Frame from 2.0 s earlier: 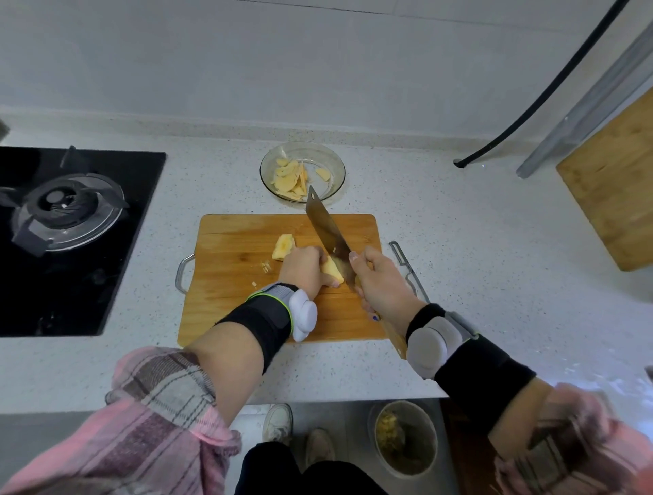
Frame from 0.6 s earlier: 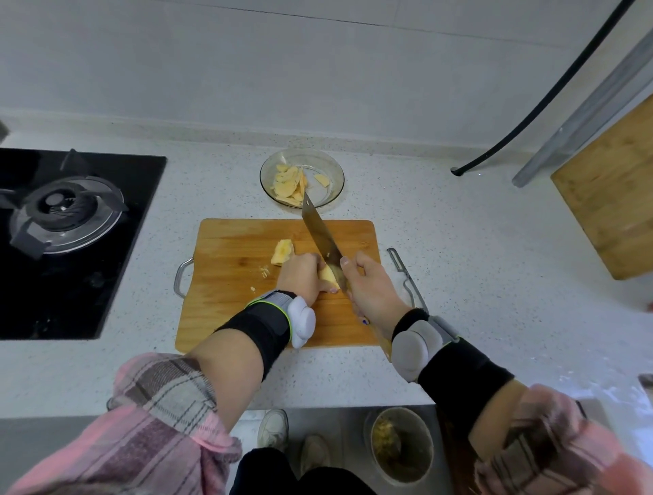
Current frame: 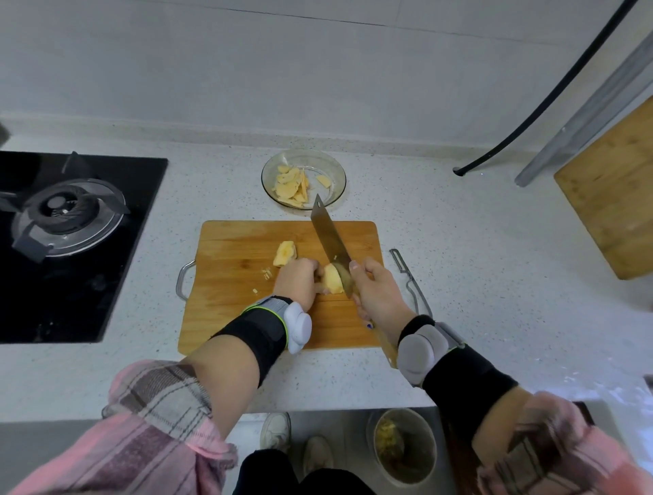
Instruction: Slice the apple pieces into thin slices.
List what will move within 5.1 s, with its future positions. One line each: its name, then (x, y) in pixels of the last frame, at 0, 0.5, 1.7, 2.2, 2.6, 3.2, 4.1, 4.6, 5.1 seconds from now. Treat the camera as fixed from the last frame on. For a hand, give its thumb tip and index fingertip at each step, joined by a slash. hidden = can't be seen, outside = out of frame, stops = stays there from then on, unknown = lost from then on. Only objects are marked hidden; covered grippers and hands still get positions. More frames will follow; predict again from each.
left hand: (327, 291)/(321, 276) (339, 283)/(327, 264) (337, 285)/(326, 277) (338, 286)/(327, 273) (336, 288)/(326, 271) (334, 287)/(325, 274) stops

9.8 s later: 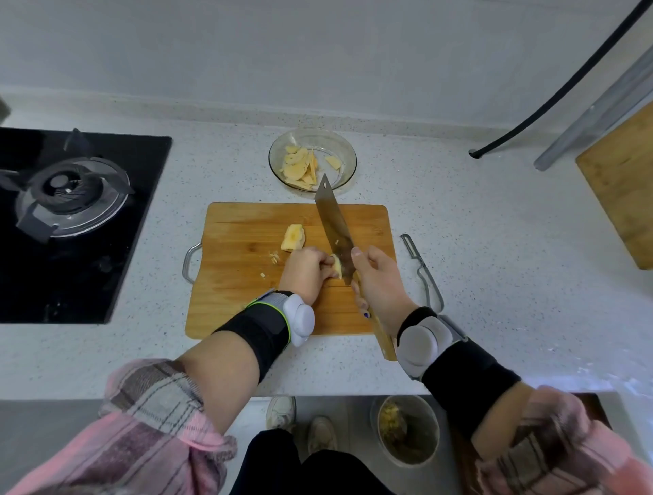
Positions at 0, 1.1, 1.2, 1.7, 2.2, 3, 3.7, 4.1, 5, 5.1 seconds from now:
cleaver with wooden handle: (343, 247) (340, 245) (337, 246) (346, 246) (344, 244) (375, 231) (350, 279) (358, 298) (362, 244) (363, 230)
peeled apple piece: (337, 266) (336, 266) (335, 267) (336, 265) (336, 268) (348, 261) (351, 262) (352, 276) (352, 239) (356, 226)
left hand: (338, 271)/(331, 262) (335, 267)/(326, 267) (335, 268)/(327, 266) (338, 268)/(331, 266) (335, 270)/(329, 268) (338, 270)/(334, 261) (307, 198)/(325, 202) (347, 257)/(363, 246) (367, 238)/(365, 215) (371, 233)/(366, 204)
right hand: (355, 247)/(361, 269) (352, 245)/(360, 266) (348, 247)/(354, 268) (359, 248)/(365, 267) (357, 244)/(363, 266) (395, 227)/(392, 251) (374, 293)/(387, 293) (376, 318)/(382, 303) (375, 265)/(384, 249) (377, 253)/(387, 236)

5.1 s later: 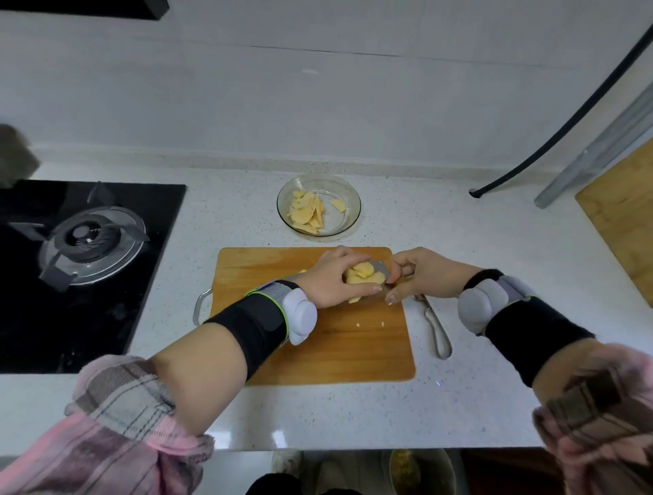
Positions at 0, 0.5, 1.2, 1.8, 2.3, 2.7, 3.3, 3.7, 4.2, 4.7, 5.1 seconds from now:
cleaver with wooden handle: (369, 282) (333, 229) (330, 222) (336, 229) (341, 238) (357, 237) (378, 270) (367, 269) (357, 277) (347, 289) (344, 290)
peeled apple piece: (362, 275) (336, 221) (332, 213) stops
peeled apple piece: (302, 284) (302, 284) (302, 284) (302, 284) (302, 284) (302, 284) (324, 297) (314, 313) (321, 303) (327, 306) (327, 307)
left hand: (377, 284)/(372, 254) (337, 225)/(344, 196) (319, 205)/(319, 213) (334, 208)/(332, 224) (306, 182)/(312, 181) (295, 300)/(317, 263) (332, 309)/(331, 282) (330, 297)/(293, 310) (339, 316)/(317, 287) (336, 314)/(319, 298) (334, 319)/(319, 306)
right hand: (384, 304)/(392, 288) (346, 243)/(354, 228) (341, 241)/(351, 231) (343, 247)/(354, 238) (355, 245)/(371, 247) (372, 238)/(386, 255) (392, 268)/(402, 286) (380, 267)/(386, 283) (370, 276)/(370, 291) (362, 288)/(368, 305) (360, 288)/(367, 306)

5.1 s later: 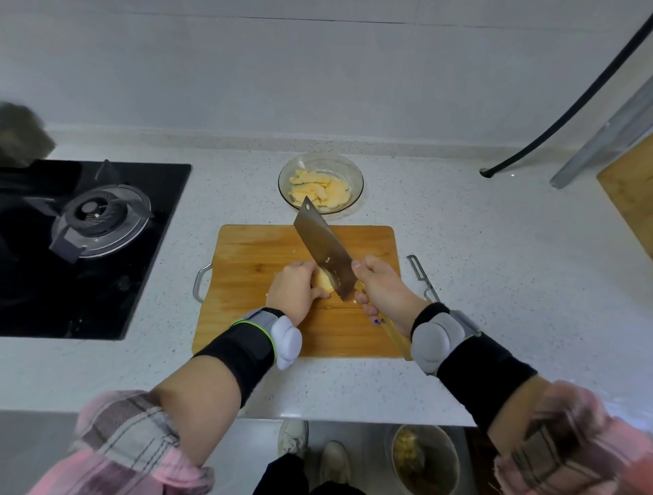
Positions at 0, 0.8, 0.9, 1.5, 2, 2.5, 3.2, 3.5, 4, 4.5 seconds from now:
cleaver with wooden handle: (338, 260) (335, 259) (335, 259) (333, 260) (329, 260) (332, 262) (323, 263) (330, 257) (328, 262) (322, 264)
right hand: (354, 259)/(360, 277) (351, 257)/(354, 275) (351, 258)/(354, 276) (348, 258)/(351, 277) (343, 259)/(347, 278) (346, 262)/(350, 282) (335, 266)/(339, 285) (343, 255)/(346, 275) (342, 261)/(347, 281) (333, 264)/(340, 284)

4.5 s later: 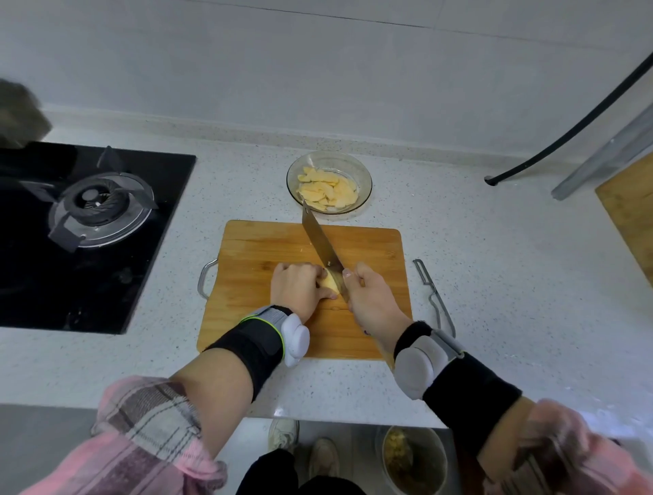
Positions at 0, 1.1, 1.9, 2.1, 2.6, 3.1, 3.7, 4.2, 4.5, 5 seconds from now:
left hand: (338, 288)/(323, 271) (327, 296)/(318, 293) (323, 301)/(319, 289) (325, 297)/(319, 289) (327, 297)/(322, 289) stops
right hand: (345, 266)/(351, 287) (352, 266)/(359, 286) (350, 266)/(358, 286) (349, 268)/(357, 287) (355, 269)/(362, 288) (359, 271)/(372, 291) (358, 273)/(371, 293) (358, 275)/(371, 293) (359, 272)/(372, 292) (350, 275)/(363, 293)

